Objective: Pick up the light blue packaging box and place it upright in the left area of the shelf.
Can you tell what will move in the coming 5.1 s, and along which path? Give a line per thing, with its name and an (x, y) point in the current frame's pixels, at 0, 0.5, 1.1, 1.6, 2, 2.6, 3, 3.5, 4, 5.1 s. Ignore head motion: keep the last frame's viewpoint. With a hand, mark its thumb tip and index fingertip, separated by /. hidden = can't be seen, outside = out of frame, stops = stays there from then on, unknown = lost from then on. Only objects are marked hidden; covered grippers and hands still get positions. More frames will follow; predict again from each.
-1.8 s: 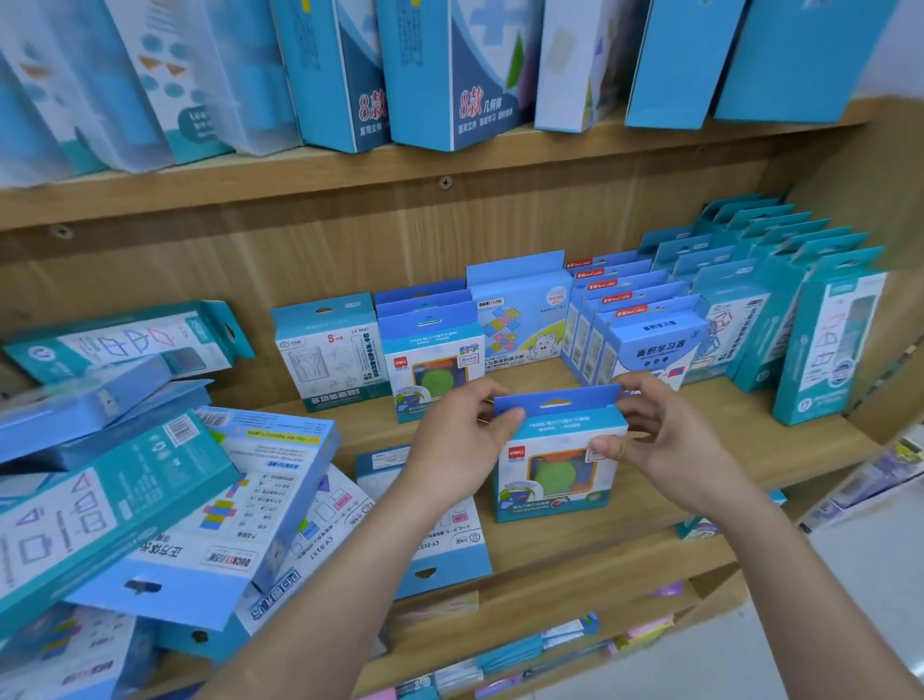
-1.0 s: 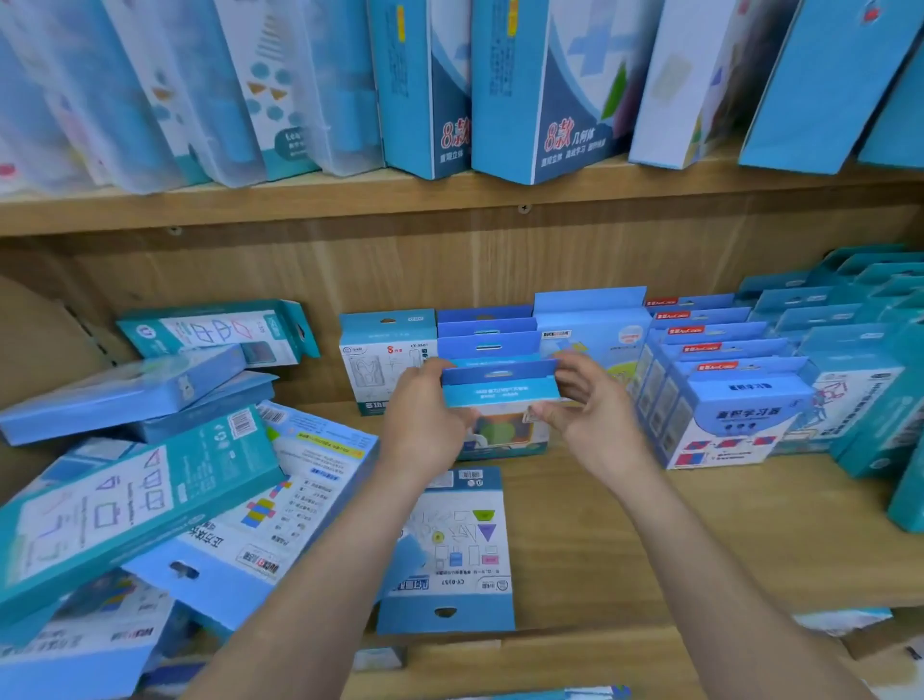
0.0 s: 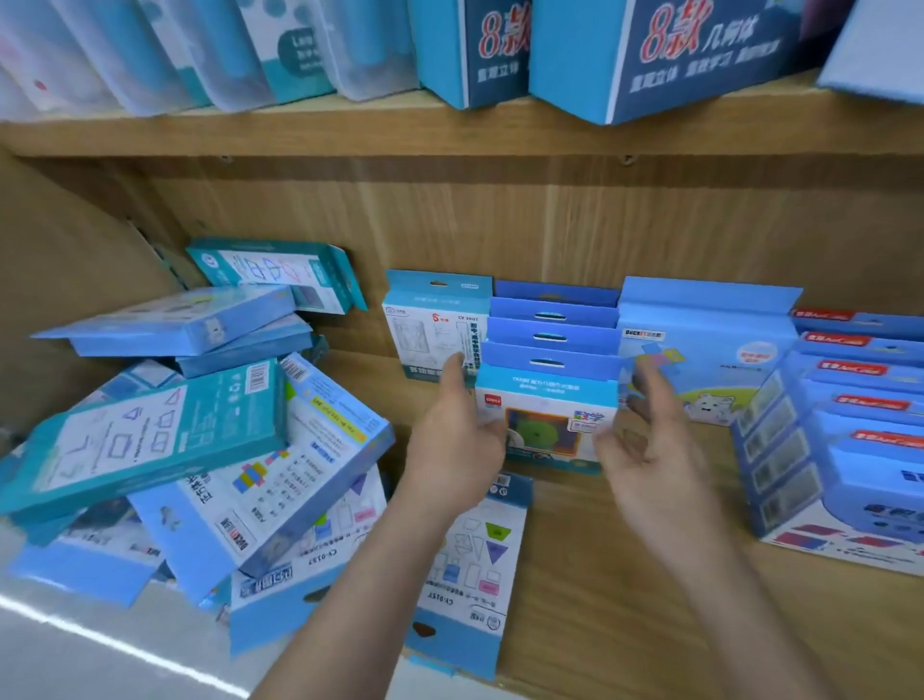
tall teal and white box: (147, 436) (147, 436) (131, 433) (334, 416) (365, 463) (579, 560) (731, 695) outside (808, 665) (808, 665)
light blue box with cartoon bear: (274, 469) (274, 469) (274, 469) (269, 463) (316, 443) (356, 355) (524, 466) (735, 462) (711, 441) (701, 389)
left hand: (503, 411)/(467, 342) (273, 468)/(307, 449) (54, 481)/(91, 428) (66, 623)/(185, 511) (201, 540)/(234, 503) (145, 283)/(188, 309) (483, 360)/(459, 387) (822, 393)/(774, 403) (804, 368)/(779, 357) (690, 386)/(718, 306)
right hand: (593, 424)/(621, 358) (501, 402)/(496, 352) (136, 479)/(139, 406) (315, 434)/(335, 421) (339, 484)/(372, 457) (583, 601)/(577, 580) outside outside/(870, 658) (882, 576)/(872, 532) (796, 450)/(807, 398)

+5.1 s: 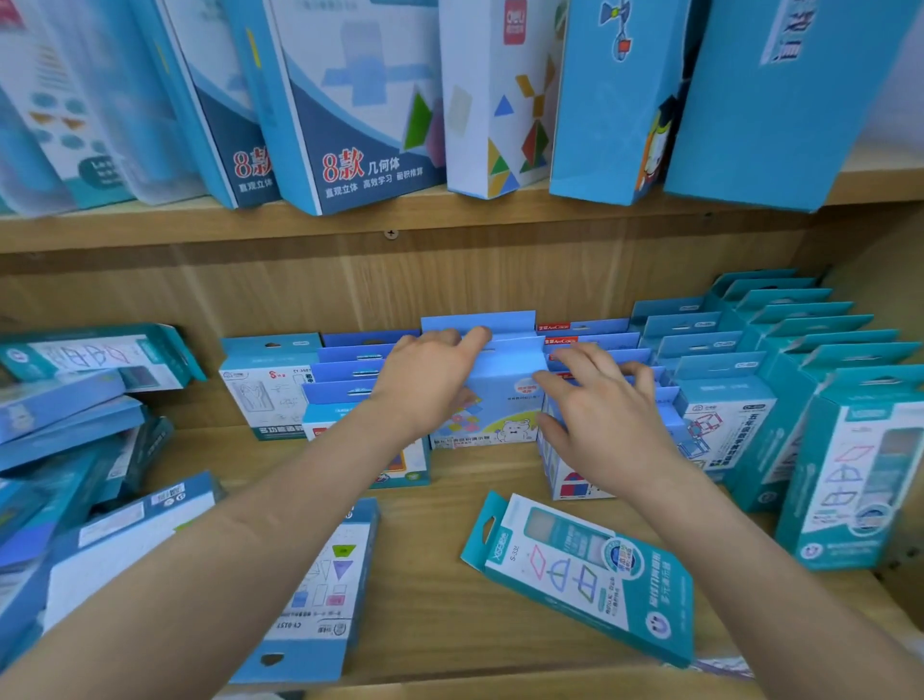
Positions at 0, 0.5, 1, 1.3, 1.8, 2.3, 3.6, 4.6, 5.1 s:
tall teal and white box: (582, 574) (582, 574) (578, 563) (564, 563) (568, 526) (793, 519) (817, 466) (862, 500) (834, 497)
left hand: (476, 389)/(480, 329) (472, 378)/(471, 317) (507, 543)/(525, 540) (514, 579)/(516, 579) (571, 567)/(557, 540) (783, 536)/(771, 491) (848, 522)/(782, 438) (897, 530)/(846, 494) (881, 538)/(806, 463)
right hand: (542, 418)/(543, 381) (551, 416)/(551, 376) (579, 622)/(578, 498) (579, 630)/(563, 511) (547, 630)/(598, 525) (882, 616)/outside (898, 490)/(919, 402) outside outside

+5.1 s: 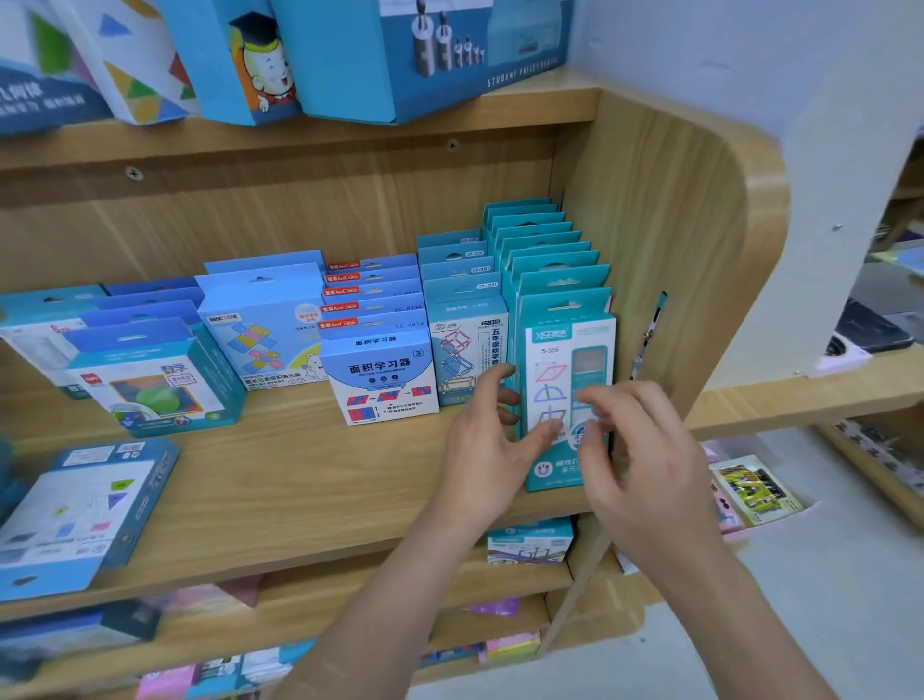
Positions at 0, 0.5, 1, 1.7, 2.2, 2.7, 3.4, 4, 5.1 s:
blue box with colorful shapes: (79, 515) (79, 515) (94, 510) (39, 500) (109, 478) (134, 484) (174, 476) (239, 454) (247, 450)
blue box with colorful shapes: outside outside outside outside outside outside outside (83, 453) (91, 430)
left hand: (557, 419)/(513, 366) (272, 472)/(285, 451) (33, 640)/(72, 555) outside outside outside outside (103, 401)/(110, 376) (86, 433)/(43, 380)
right hand: (588, 420)/(583, 395) (382, 460)/(366, 427) (135, 544)/(90, 495) outside/(97, 450) (97, 462)/(145, 429) (146, 466)/(173, 436) (198, 474)/(222, 439) (289, 463)/(276, 384) (314, 457)/(309, 375)

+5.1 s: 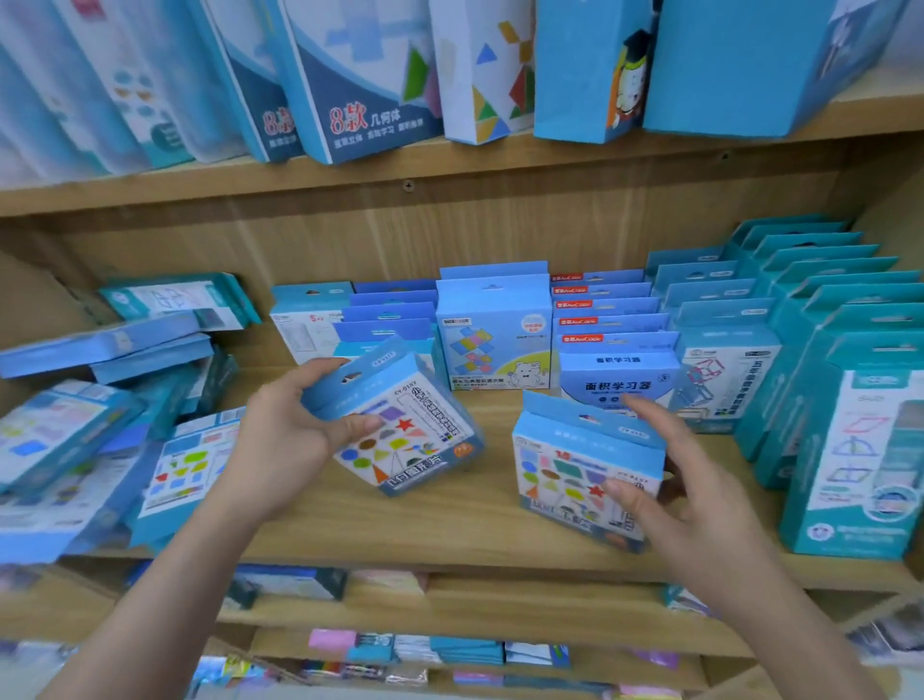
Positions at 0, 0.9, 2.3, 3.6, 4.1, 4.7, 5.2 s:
blue box with colorful shapes: (588, 469) (214, 420) (181, 426) stops
blue box with colorful shapes: (396, 419) (150, 307) (215, 330) (211, 319) (213, 303) (210, 303) (206, 297)
tall teal and white box: (179, 302) hidden (188, 301) (183, 301) (191, 277) (148, 290) (118, 267)
left hand: (383, 420)/(358, 368) (139, 314)/(118, 255) (202, 306)/(195, 281) (198, 278)/(149, 296) (156, 232)/(146, 256) (197, 282)/(193, 235) (124, 257)/(48, 242)
right hand: (601, 478)/(620, 396) (320, 424)/(314, 376) (237, 320)/(258, 307) (218, 303)/(242, 290) (227, 299)/(249, 283) (227, 307)/(254, 297) (219, 300)/(246, 288)

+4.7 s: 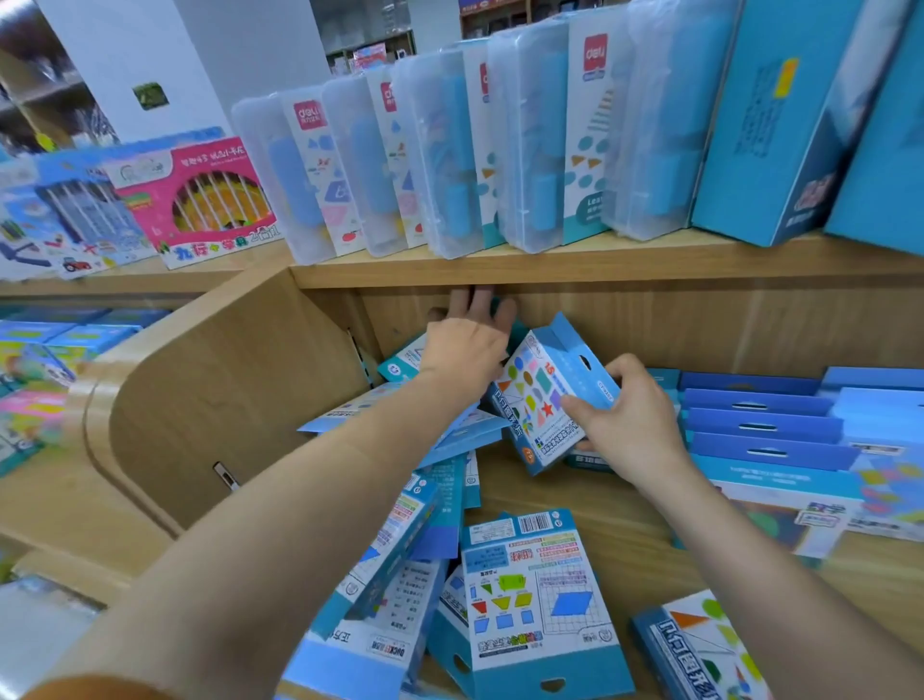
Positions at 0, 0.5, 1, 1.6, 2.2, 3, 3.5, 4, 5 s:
blue box with colorful shapes: (549, 393) (543, 385) (530, 383) (529, 388) (522, 421) (537, 428) (533, 421) (535, 422) (520, 411)
tall teal and white box: (426, 354) (403, 329) (384, 352) (502, 419) (592, 546) stops
left hand: (498, 355)/(501, 304) (434, 326)/(367, 306) (397, 343)/(307, 310) (540, 468)/(431, 310) (591, 617)/(560, 530) (546, 415)/(550, 378) (537, 381)/(548, 373) (547, 407)/(544, 371) (539, 385)/(566, 392)
right hand: (558, 396)/(593, 388) (552, 388)/(585, 377) (545, 383)/(562, 353) (536, 386)/(552, 352) (527, 403)/(524, 365) (625, 394)/(593, 377) (614, 391)/(590, 386) (609, 393)/(593, 389) (661, 484)/(626, 457)

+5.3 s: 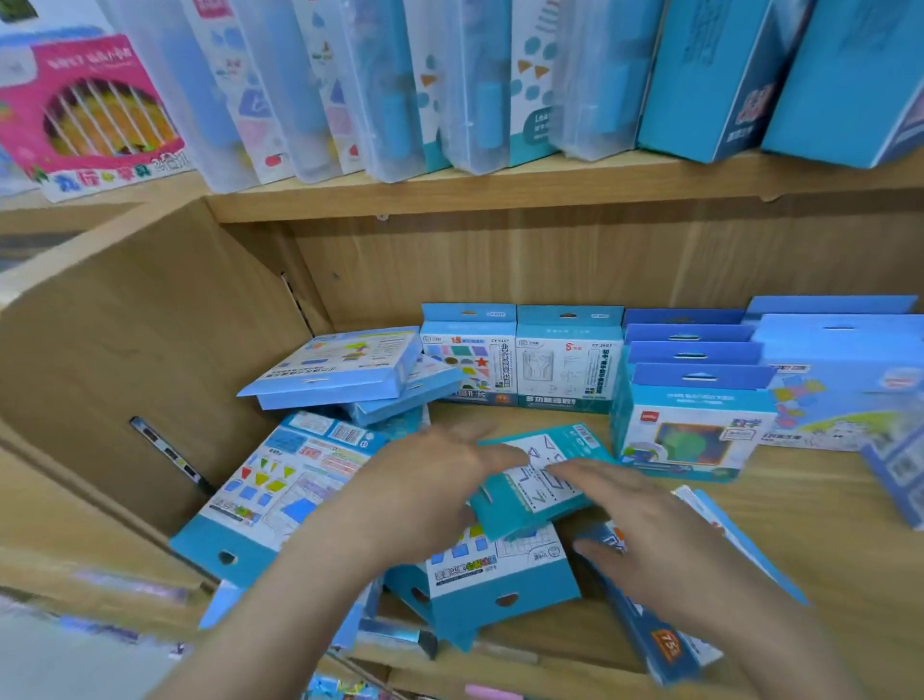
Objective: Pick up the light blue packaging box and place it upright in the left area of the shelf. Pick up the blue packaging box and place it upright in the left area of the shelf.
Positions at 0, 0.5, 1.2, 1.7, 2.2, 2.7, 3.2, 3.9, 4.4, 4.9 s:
blue box with colorful shapes: (690, 585) (690, 585) (690, 585) (690, 585) (690, 585) (690, 585) (690, 585) (690, 585) (730, 607) (793, 656)
tall teal and white box: (540, 476) (592, 434) (747, 503) outside outside outside outside outside outside hidden
left hand: (467, 494)/(534, 446) (531, 409)/(517, 359) (724, 571)/(709, 545) outside outside outside outside outside (689, 680)/(706, 584) outside/(682, 595)
right hand: (565, 530)/(537, 452) (614, 438)/(608, 419) (786, 527)/(871, 469) outside outside outside outside outside outside/(890, 666) (833, 663)/(842, 614)

